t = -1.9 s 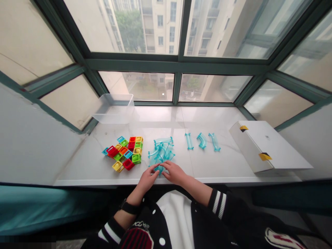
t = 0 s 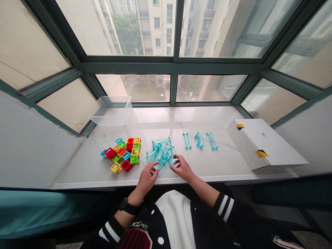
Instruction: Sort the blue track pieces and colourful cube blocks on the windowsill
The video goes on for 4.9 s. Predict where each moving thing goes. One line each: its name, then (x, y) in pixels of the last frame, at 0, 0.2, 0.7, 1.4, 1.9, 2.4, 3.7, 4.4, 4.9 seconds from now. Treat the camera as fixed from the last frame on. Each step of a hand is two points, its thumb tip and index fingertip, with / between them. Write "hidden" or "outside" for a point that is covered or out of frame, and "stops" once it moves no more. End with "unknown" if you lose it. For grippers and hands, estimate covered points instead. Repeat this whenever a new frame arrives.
curved blue track piece: (167, 160) (168, 159) (187, 150) (200, 137) stops
left hand: (158, 169)/(160, 164) (164, 167)/(166, 160) (184, 160)/(187, 152) (201, 148)/(201, 140) (200, 148)/(199, 140) (199, 148)/(198, 140) (149, 161)/(148, 160) (155, 168)/(156, 167) (155, 169)/(156, 170)
right hand: (171, 167)/(173, 156) (172, 168)/(173, 157) (188, 159)/(188, 153) (205, 144)/(203, 143) (203, 144)/(201, 143) (203, 145)/(201, 143) (200, 164)/(198, 159) (200, 164)/(197, 161) (200, 164)/(196, 162)

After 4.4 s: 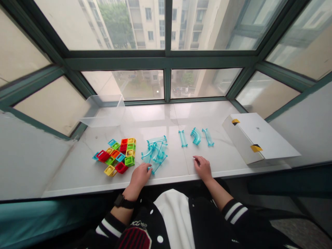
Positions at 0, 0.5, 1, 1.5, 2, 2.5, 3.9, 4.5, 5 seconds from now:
straight blue track piece: (160, 164) (161, 166) (159, 160) (161, 157) (167, 154) (179, 142) (182, 137) stops
left hand: (151, 168)/(152, 167) (151, 169)/(152, 171) (153, 167)/(153, 168) (158, 165)/(156, 166) (169, 165)/(165, 166) (182, 153)/(177, 155) (185, 151)/(183, 143) stops
right hand: (196, 161)/(193, 158) (196, 161)/(193, 159) (196, 161)/(192, 159) (196, 161)/(192, 159) (190, 161)/(187, 157) (186, 155)/(182, 148) (188, 145)/(184, 142) (188, 145)/(184, 142) (188, 148)/(186, 140)

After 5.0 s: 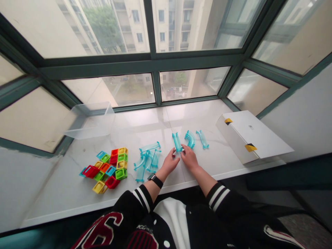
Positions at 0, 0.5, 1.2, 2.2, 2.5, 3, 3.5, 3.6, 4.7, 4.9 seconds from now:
straight blue track piece: hidden hidden hidden (149, 161) (149, 161) (151, 159) (156, 163) stops
left hand: (180, 158)/(175, 147) (180, 159)/(175, 148) (181, 159)/(175, 148) (137, 170)/(136, 166) (146, 171)/(147, 167) (152, 168)/(152, 167) (151, 172)/(152, 173) stops
right hand: (183, 153)/(181, 145) (183, 154)/(181, 147) (182, 155)/(181, 147) (186, 159)/(183, 156) stops

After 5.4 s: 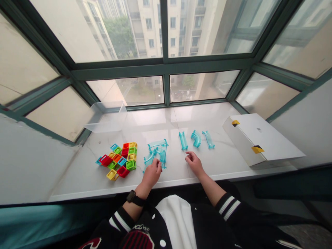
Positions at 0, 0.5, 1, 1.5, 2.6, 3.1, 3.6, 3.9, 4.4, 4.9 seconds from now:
straight blue track piece: (163, 158) (176, 150) (184, 140) stops
left hand: (160, 163)/(161, 165) (175, 157)/(175, 158) (183, 154)/(184, 148) (185, 153)/(184, 144) (185, 155)/(183, 145) (185, 155)/(183, 145) (185, 156)/(183, 145) (185, 155)/(182, 145) (186, 156)/(181, 145) (181, 156)/(180, 147)
right hand: (186, 157)/(185, 154) (181, 162)/(178, 159) (190, 151)/(187, 148) (189, 145)/(185, 143) (189, 145)/(185, 143) (189, 146)/(185, 143) (189, 145)/(185, 143) (189, 146)/(185, 143) (188, 151)/(187, 143) (190, 155)/(189, 148)

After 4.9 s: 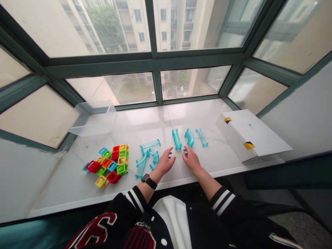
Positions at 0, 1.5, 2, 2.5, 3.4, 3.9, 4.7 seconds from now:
curved blue track piece: (143, 159) (145, 157) (145, 157) (151, 154) (175, 154) (190, 140) (190, 135)
left hand: (175, 157)/(174, 148) (140, 166)/(143, 156) (140, 165)/(142, 156) (151, 164)/(149, 153) (177, 172)/(177, 158) (191, 162)/(191, 147) (195, 149)/(190, 137)
right hand: (184, 155)/(183, 147) (186, 161)/(182, 156) (186, 162)/(182, 157) (185, 162)/(181, 158) (181, 164)/(179, 159) (195, 152)/(192, 150) (193, 140)/(192, 140)

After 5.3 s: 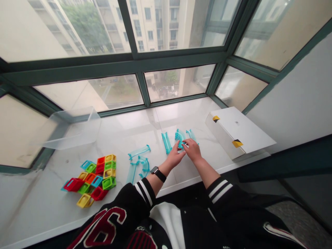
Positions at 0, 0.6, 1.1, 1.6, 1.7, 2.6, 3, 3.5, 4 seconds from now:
wavy blue track piece: (139, 151) (139, 151) (139, 151) (139, 151) (139, 151) (137, 150) (159, 171) (167, 177) (170, 176)
left hand: (185, 152)/(179, 140) (187, 151)/(178, 139) (186, 152)/(178, 140) (136, 150)/(135, 144) (131, 154)/(130, 148) (132, 163)/(130, 156) (153, 183)/(152, 174) (158, 188)/(160, 175) (152, 186)/(151, 169)
right hand: (184, 143)/(182, 143) (185, 145)/(182, 140) (184, 145)/(182, 140) (190, 165)/(188, 159) (189, 165)/(187, 160) (188, 164)/(186, 162) (188, 164)/(187, 162) (179, 177)/(176, 164) (183, 187)/(179, 178)

